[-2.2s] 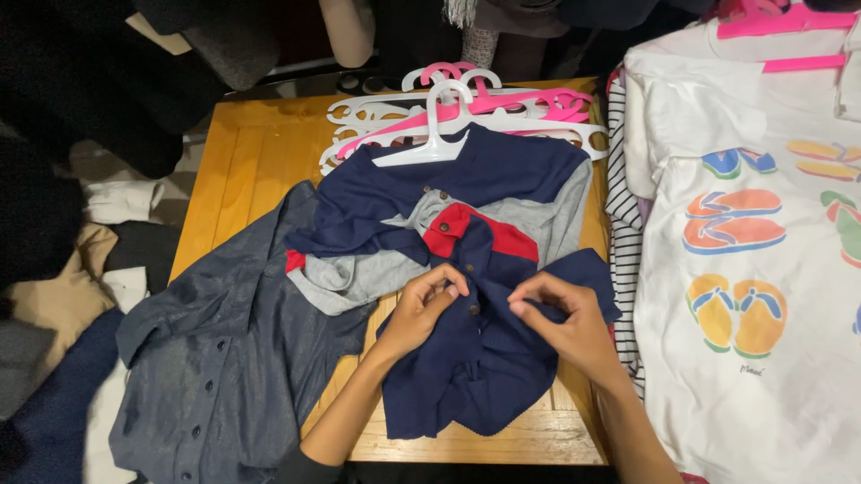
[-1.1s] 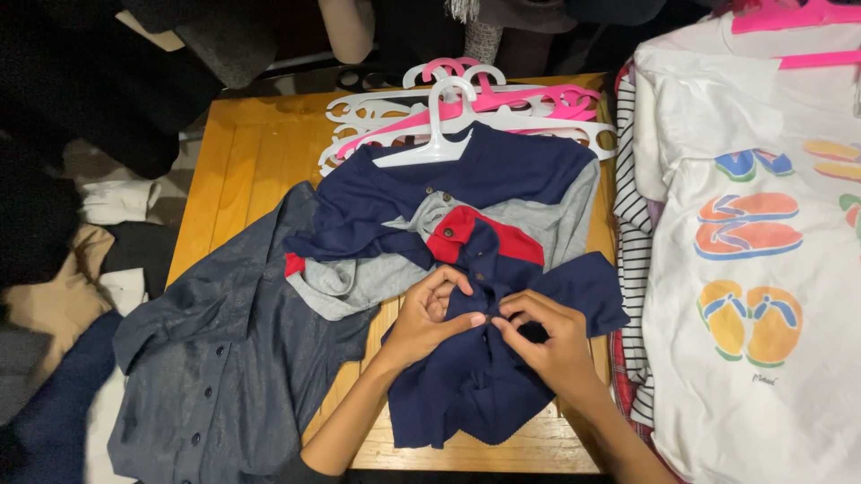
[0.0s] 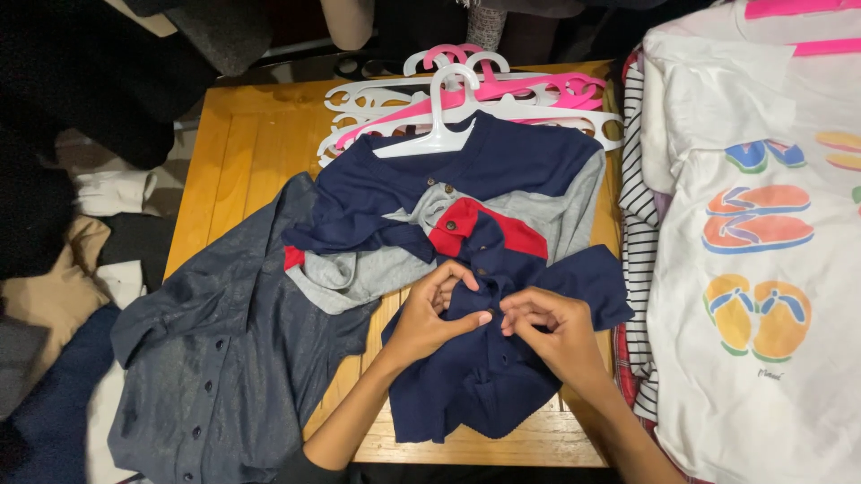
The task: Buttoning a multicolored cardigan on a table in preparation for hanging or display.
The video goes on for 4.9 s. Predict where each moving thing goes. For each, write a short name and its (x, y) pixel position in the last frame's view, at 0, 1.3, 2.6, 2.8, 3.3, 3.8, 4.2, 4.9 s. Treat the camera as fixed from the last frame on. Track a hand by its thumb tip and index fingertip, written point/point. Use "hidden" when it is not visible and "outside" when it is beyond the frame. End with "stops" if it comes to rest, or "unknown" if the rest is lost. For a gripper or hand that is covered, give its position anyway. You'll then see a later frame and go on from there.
left hand: (486, 317)/(476, 288) (484, 314)/(472, 288) (477, 297)/(461, 290) (453, 274)/(448, 272) (478, 324)/(467, 232) (433, 278)/(444, 284) (469, 306)/(465, 297) (478, 303)/(476, 303)
right hand: (512, 318)/(499, 311) (493, 317)/(498, 311) (501, 310)/(502, 302) (464, 370)/(482, 306) (476, 332)/(503, 288) (516, 293)/(520, 290) (513, 295)/(513, 294) (529, 294)/(520, 294)

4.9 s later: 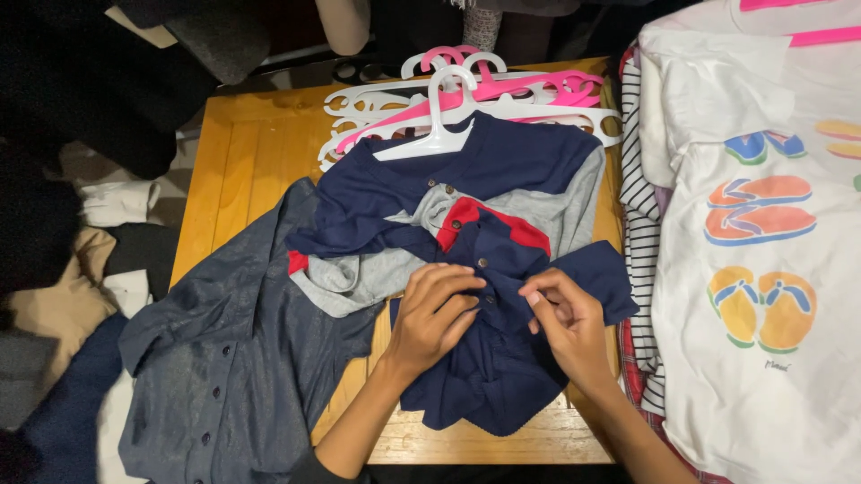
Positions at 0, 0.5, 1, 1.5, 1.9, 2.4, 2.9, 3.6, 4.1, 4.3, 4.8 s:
left hand: (480, 302)/(478, 303) (483, 309)/(486, 306) (486, 315)/(491, 311) (491, 327)/(497, 324) (489, 326)/(491, 319) (488, 334)/(496, 335) (499, 345)/(500, 347) (477, 321)/(471, 307) (366, 273)/(364, 278) (415, 267)/(421, 266) (499, 357)/(504, 316)
right hand: (531, 293)/(522, 293) (513, 303)/(499, 300) (505, 305)/(498, 299) (505, 308)/(493, 315) (502, 316)/(494, 310) (501, 325)/(494, 327) (500, 335)/(495, 333) (494, 331)/(489, 329) (515, 317)/(523, 292) (565, 289)/(563, 260) (584, 281)/(587, 259)

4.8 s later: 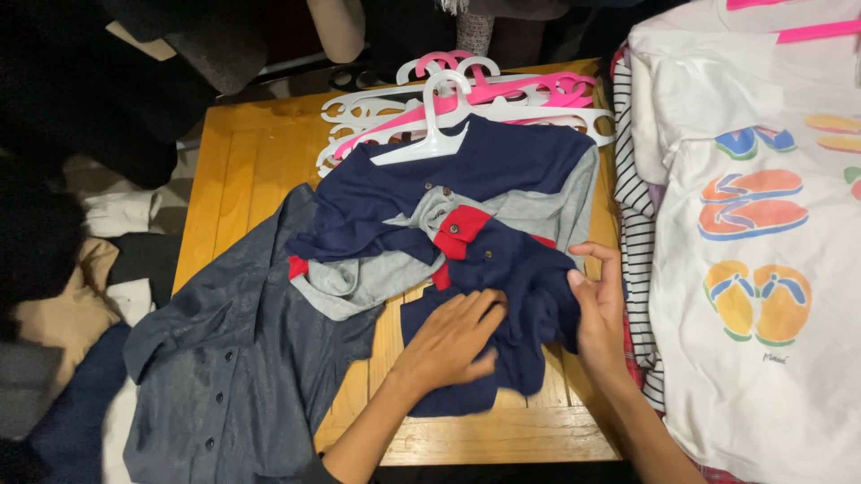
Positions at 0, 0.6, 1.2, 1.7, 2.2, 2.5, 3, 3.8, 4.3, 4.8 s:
navy, grey and red cardigan on white hanger: (464, 245) (456, 264) (461, 286) (465, 287) (463, 289) (459, 286) (473, 299) (492, 330) (488, 320) (487, 318)
left hand: (499, 354)/(503, 314) (408, 303)/(407, 279) (430, 276)/(443, 273) (392, 270)/(389, 246) (310, 259)/(321, 249) (315, 266)/(336, 263) (442, 388)/(451, 367) (412, 315)/(419, 277) (355, 225)/(357, 198) (365, 236)/(373, 211)
right hand: (581, 278)/(583, 256) (544, 298)/(546, 265) (608, 279)/(597, 252) (712, 263)/(672, 217) (587, 205)/(565, 173) (525, 301)/(498, 268) (585, 293)/(552, 266) (574, 220)/(547, 187) (533, 208)/(506, 174) (546, 195)/(519, 176)

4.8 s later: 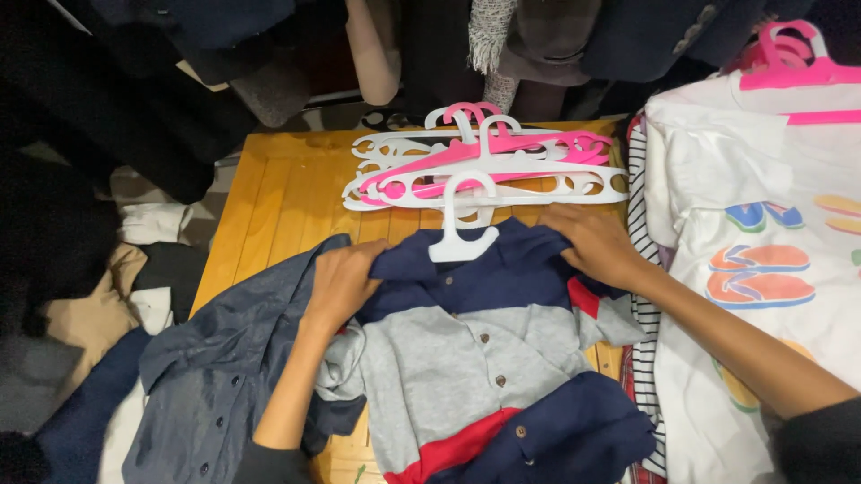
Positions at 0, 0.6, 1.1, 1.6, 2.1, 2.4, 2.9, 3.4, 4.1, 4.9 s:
navy, grey and red cardigan on white hanger: (491, 362) (491, 370) (517, 390) (722, 417) outside (800, 261) (735, 252) (772, 242) outside (788, 296)
left hand: (380, 271)/(391, 248) (347, 285)/(350, 259) (332, 269)/(343, 281) (508, 295)/(527, 273) (812, 122)/(820, 104) (760, 47)/(784, 21) (687, 75)/(721, 59) (692, 103)/(713, 77) outside (662, 336)/(652, 319)
right hand: (557, 246)/(531, 226) (593, 243)/(581, 219) (690, 244)/(681, 228) outside unknown

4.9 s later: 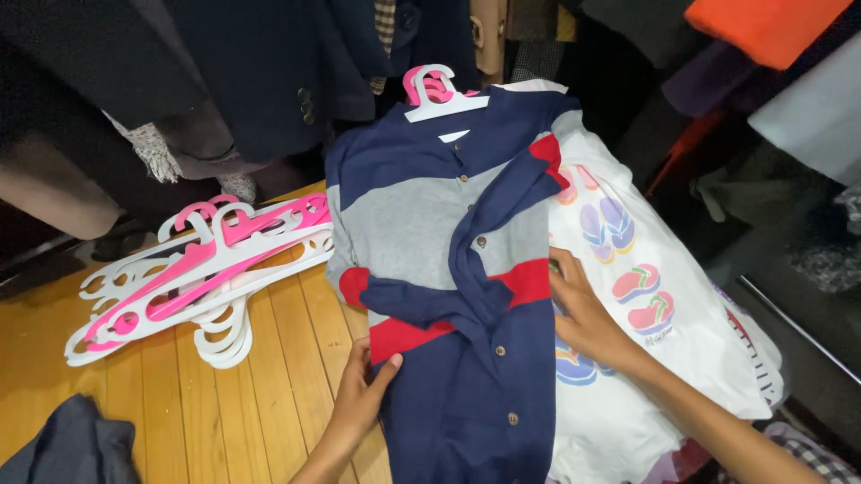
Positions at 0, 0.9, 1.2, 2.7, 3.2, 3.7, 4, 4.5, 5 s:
navy, grey and red cardigan on white hanger: (457, 285) (480, 286) (514, 269) (512, 265) (506, 252) (507, 241) (500, 228) (504, 241) (511, 244)
left hand: (395, 357)/(390, 342) (424, 417)/(434, 382) (392, 401)/(397, 345) (380, 192)/(368, 176) (382, 185)/(352, 137) (388, 157)/(388, 131) (390, 138)/(384, 104) (426, 186)/(425, 167) (494, 213)/(502, 186)
right hand: (529, 298)/(517, 263) (588, 321)/(567, 282) (734, 260)/(675, 185) (570, 153)/(574, 126) (547, 133)/(541, 89) (550, 78)/(543, 62) (542, 61)/(534, 44) (532, 105)/(535, 97) (596, 190)/(601, 189)

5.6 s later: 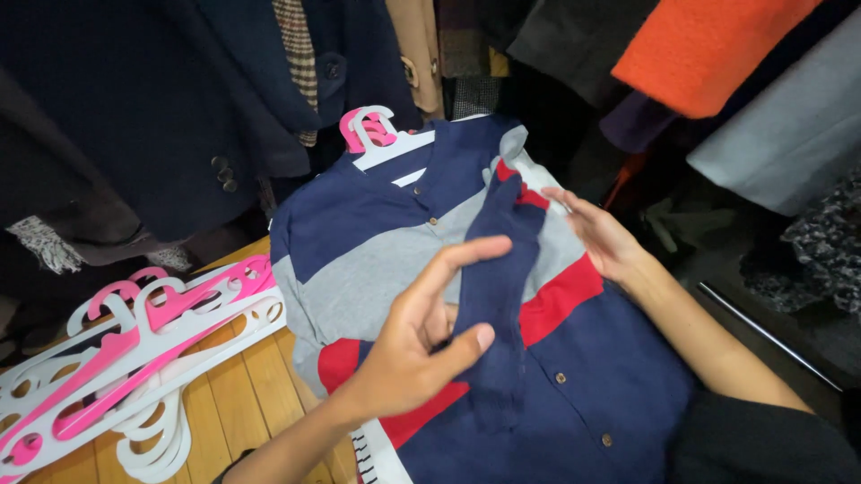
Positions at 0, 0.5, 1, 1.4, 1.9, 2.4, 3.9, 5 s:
navy, grey and red cardigan on white hanger: (478, 309) (472, 307) (476, 310) (490, 313) (500, 327) (490, 333) (490, 345) (510, 362)
left hand: (498, 327)/(507, 247) (485, 377)/(494, 336) (518, 477)/(528, 373) outside/(580, 432) outside outside/(543, 427) outside outside
right hand: (564, 195)/(543, 193) (555, 214)/(559, 195) (599, 201)/(592, 185) (627, 296)/(629, 308) (706, 327)/(689, 328) (713, 399)/(726, 396) (732, 451)/(735, 446) (685, 439)/(679, 436)

